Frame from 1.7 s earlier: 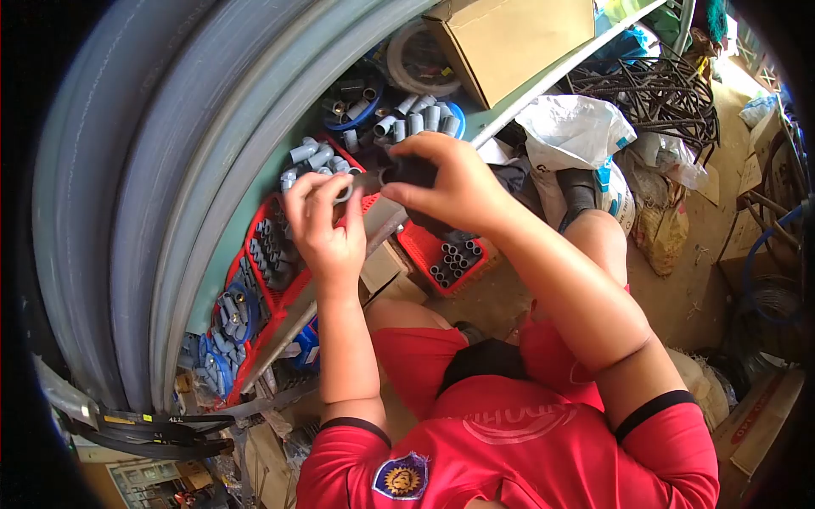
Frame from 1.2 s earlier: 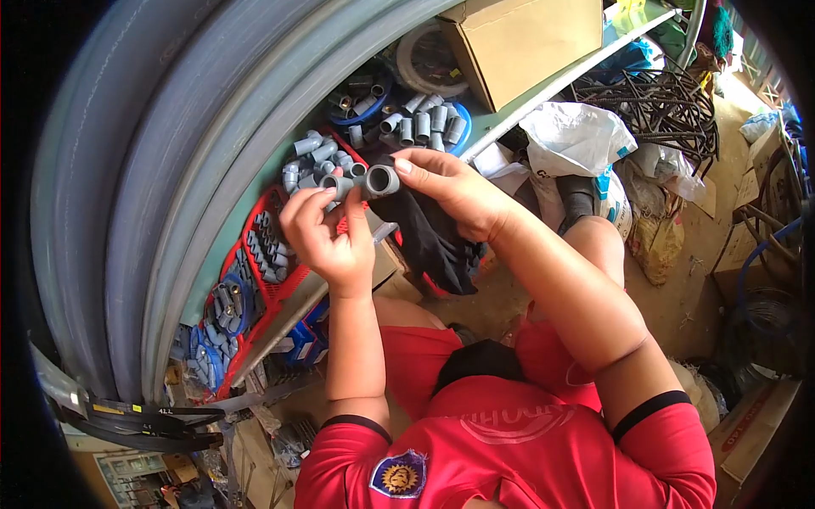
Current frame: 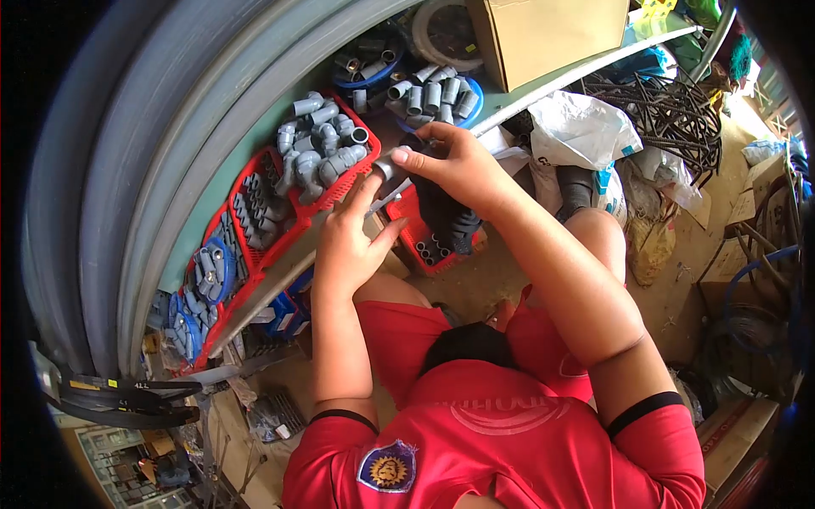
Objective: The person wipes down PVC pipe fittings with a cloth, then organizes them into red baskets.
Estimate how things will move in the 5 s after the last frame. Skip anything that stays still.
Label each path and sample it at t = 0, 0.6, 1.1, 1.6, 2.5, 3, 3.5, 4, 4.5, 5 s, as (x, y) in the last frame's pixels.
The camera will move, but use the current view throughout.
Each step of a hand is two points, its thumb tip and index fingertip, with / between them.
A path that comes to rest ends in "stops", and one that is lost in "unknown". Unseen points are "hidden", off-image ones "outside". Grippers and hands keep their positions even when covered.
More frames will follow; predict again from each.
black cloth: (443, 210) (493, 133) (509, 139) (518, 130) (517, 120) (510, 129) (517, 133) (511, 132) hidden hidden
gray PVC double-elbow fitting: (381, 174) (407, 213) (418, 228) (432, 228) (438, 210) (440, 215) stops
left hand: (404, 221)/(382, 174) (400, 248)/(403, 211) (411, 245)/(418, 224) (422, 249)/(429, 230) (430, 213)/(429, 204) (432, 218)/(436, 213) (439, 221)/(440, 213) (439, 224)/(435, 215) (448, 228)/(441, 217) (452, 224)/(442, 205)
right hand: (396, 158)/(416, 144) (512, 65)/(498, 67) (532, 74)/(513, 85) (534, 63)/(518, 71) (545, 77)/(518, 77) (528, 76)/(509, 82) (528, 78)/(512, 83) (523, 73)/(507, 79) unknown

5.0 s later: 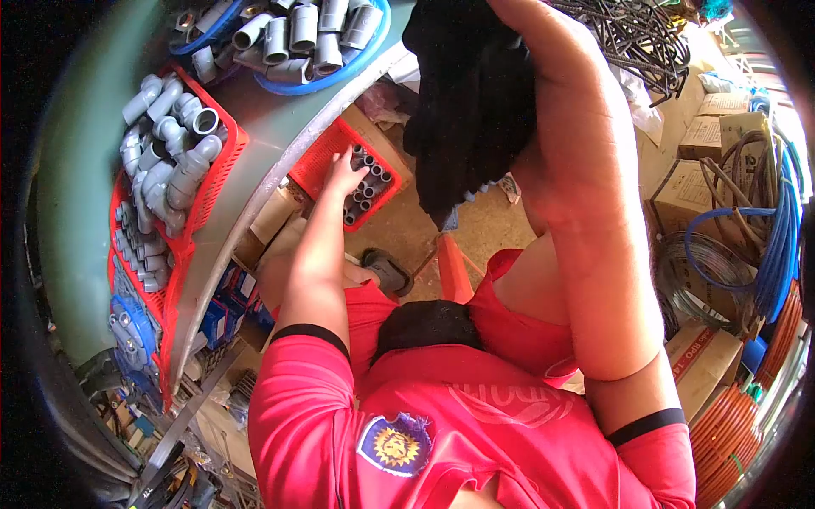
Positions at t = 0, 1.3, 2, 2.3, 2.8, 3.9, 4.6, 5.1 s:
black cloth: hidden hidden (451, 109) (448, 109) (450, 111) (394, 224) stops
gray PVC double-elbow fitting: (357, 158) (364, 160) (346, 172) (345, 173) (350, 173) (346, 174) (344, 165) (346, 163)
left hand: (367, 168)/(352, 147) (372, 179)/(356, 149) (337, 182)/(340, 175) (340, 185)/(342, 162) (356, 186)/(352, 171) (375, 208)/(363, 190) (370, 207)/(366, 194) (370, 201)/(369, 198)

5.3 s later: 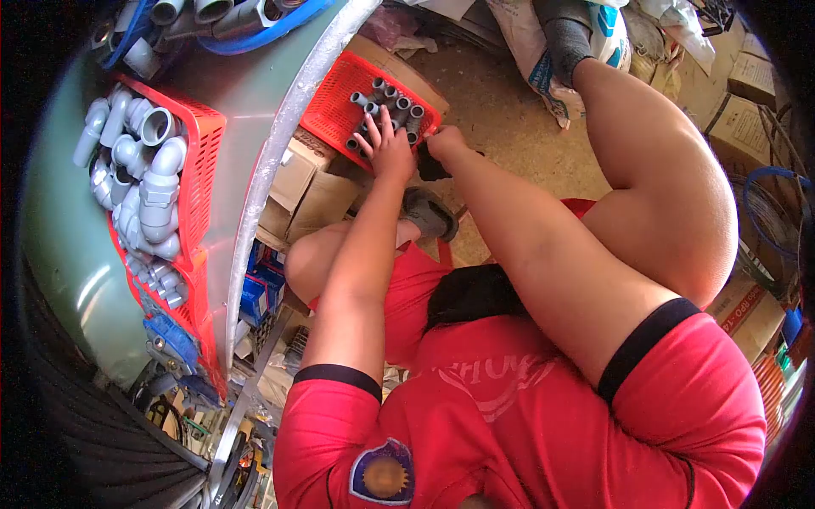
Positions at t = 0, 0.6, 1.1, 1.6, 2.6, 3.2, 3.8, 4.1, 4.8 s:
black cloth: (430, 164) (433, 137) (432, 139) (431, 142) (430, 145) (427, 134) (461, 105) stops
left hand: (404, 142)/(402, 136) (417, 147)/(406, 122) (414, 147)/(407, 123) (415, 149)/(407, 121) (408, 133)/(407, 117) (399, 131)/(399, 123) (381, 114)/(377, 108) (378, 116)/(366, 106) (384, 114)/(374, 107)
right hand: (420, 136)/(431, 134) (414, 115)/(429, 104) (421, 114)/(431, 105) (422, 115)/(433, 114) (410, 101)/(432, 108) (418, 109)/(427, 93) (416, 109)/(413, 105) (417, 110)/(411, 106) (411, 103)/(396, 91)

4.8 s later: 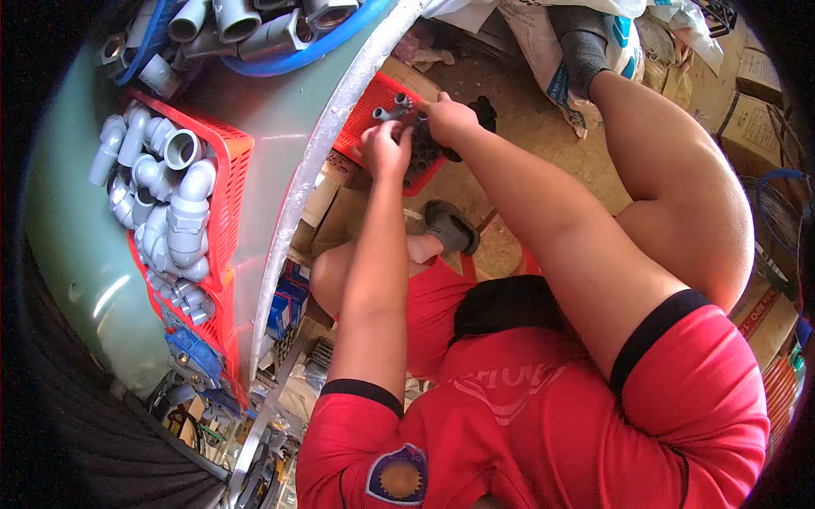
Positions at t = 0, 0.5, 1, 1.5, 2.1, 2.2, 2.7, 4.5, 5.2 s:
black cloth: (481, 115) (483, 113) (479, 112) (457, 148) (459, 158) (458, 160) (464, 155) hidden hidden
gray PVC double-elbow fitting: (387, 116) (391, 116) (402, 114) (412, 114) (413, 113) (413, 114) (413, 114) hidden hidden
left hand: (407, 130)/(397, 123) (390, 118)/(383, 109) (405, 123)/(400, 111) (420, 120)/(406, 101) (422, 110)/(413, 104) (423, 111)/(413, 105) (422, 113)/(407, 101) unknown
right hand: (434, 119)/(418, 107) (430, 114)/(419, 104) (425, 114)/(412, 95) (444, 122)/(442, 114) (452, 125)/(453, 123) (451, 126)/(452, 123) (445, 133)/(453, 122) unknown

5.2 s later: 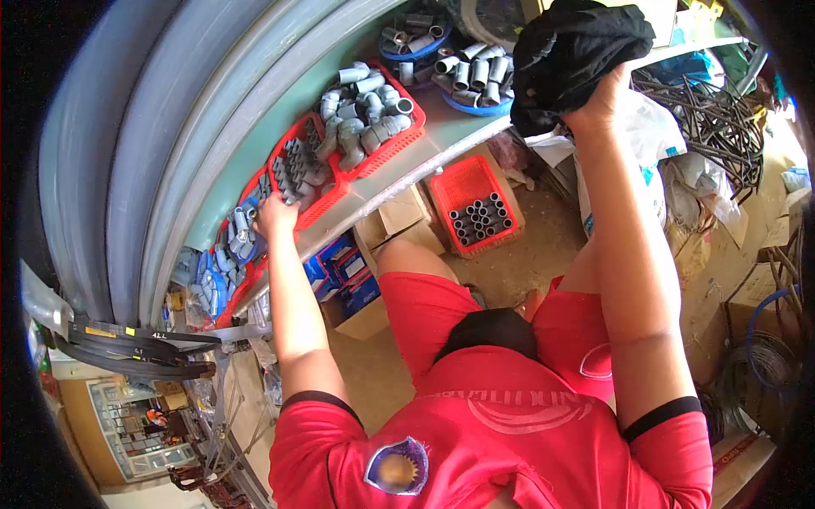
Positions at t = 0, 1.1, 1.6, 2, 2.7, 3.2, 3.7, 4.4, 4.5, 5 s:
black cloth: (573, 57) (496, 82) (471, 124) (547, 111) (496, 98) (500, 108) (483, 118) (504, 106) (510, 104) (500, 110)
gray PVC double-elbow fitting: (283, 199) (304, 173) (400, 116) (516, 72) (470, 43) (454, 85) (439, 117) (422, 119) (398, 110) (430, 124)
left hand: (299, 204)/(284, 197) (286, 187)/(272, 166) (457, 130)/(443, 103) (504, 125)/(492, 103) (430, 100)/(417, 69) (461, 102)/(464, 83) (449, 125)/(450, 109) (411, 116)/(408, 87) (392, 112)/(384, 84) (404, 107)/(394, 91)
right hand: (619, 33)/(560, 7) (538, 38)/(470, 38) (473, 97)/(479, 63) (513, 67)/(512, 52) (474, 85)/(479, 73) (478, 94)/(489, 87) (457, 116)/(456, 97) (473, 107)/(472, 80) (474, 106)/(470, 71) (461, 101)/(465, 88)

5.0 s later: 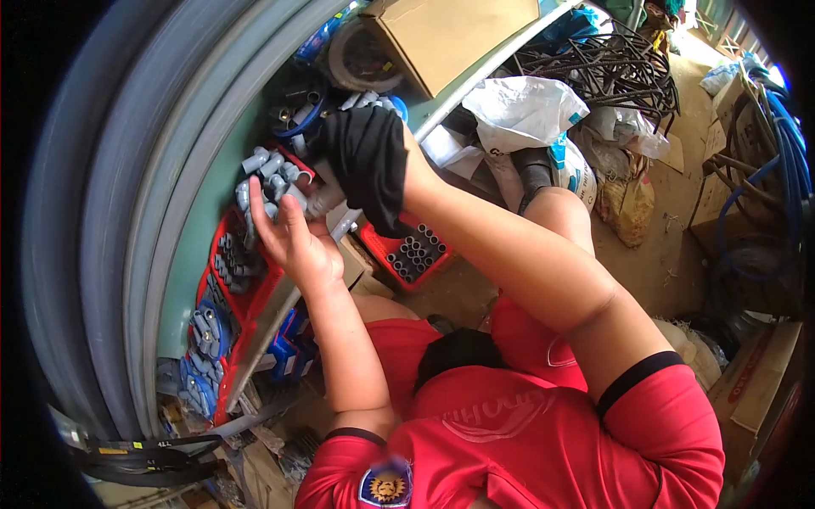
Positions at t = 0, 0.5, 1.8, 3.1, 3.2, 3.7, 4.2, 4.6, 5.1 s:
black cloth: (367, 163) (351, 170) (470, 106) (498, 108) (496, 107) (499, 112) (509, 117) (510, 118) (497, 124)
gray PVC double-elbow fitting: (309, 201) (287, 185) (394, 229) (397, 240) (396, 241) (405, 221) (416, 227) stops
left hand: (281, 196)/(272, 183) (275, 191)/(271, 191) (397, 239)/(386, 220) (390, 243)/(398, 234) (391, 247)/(398, 239) (398, 231)/(405, 218) (415, 236)/(420, 223) (410, 240)/(415, 225) (408, 241)/(415, 225)
right hand: (330, 169)/(329, 156) (323, 172)/(312, 157) (432, 91)/(444, 64) (470, 121)/(474, 98) (468, 122)/(472, 99) (469, 122)/(470, 98) (467, 112)/(464, 88) (466, 108)/(460, 85) (464, 116)/(453, 91)

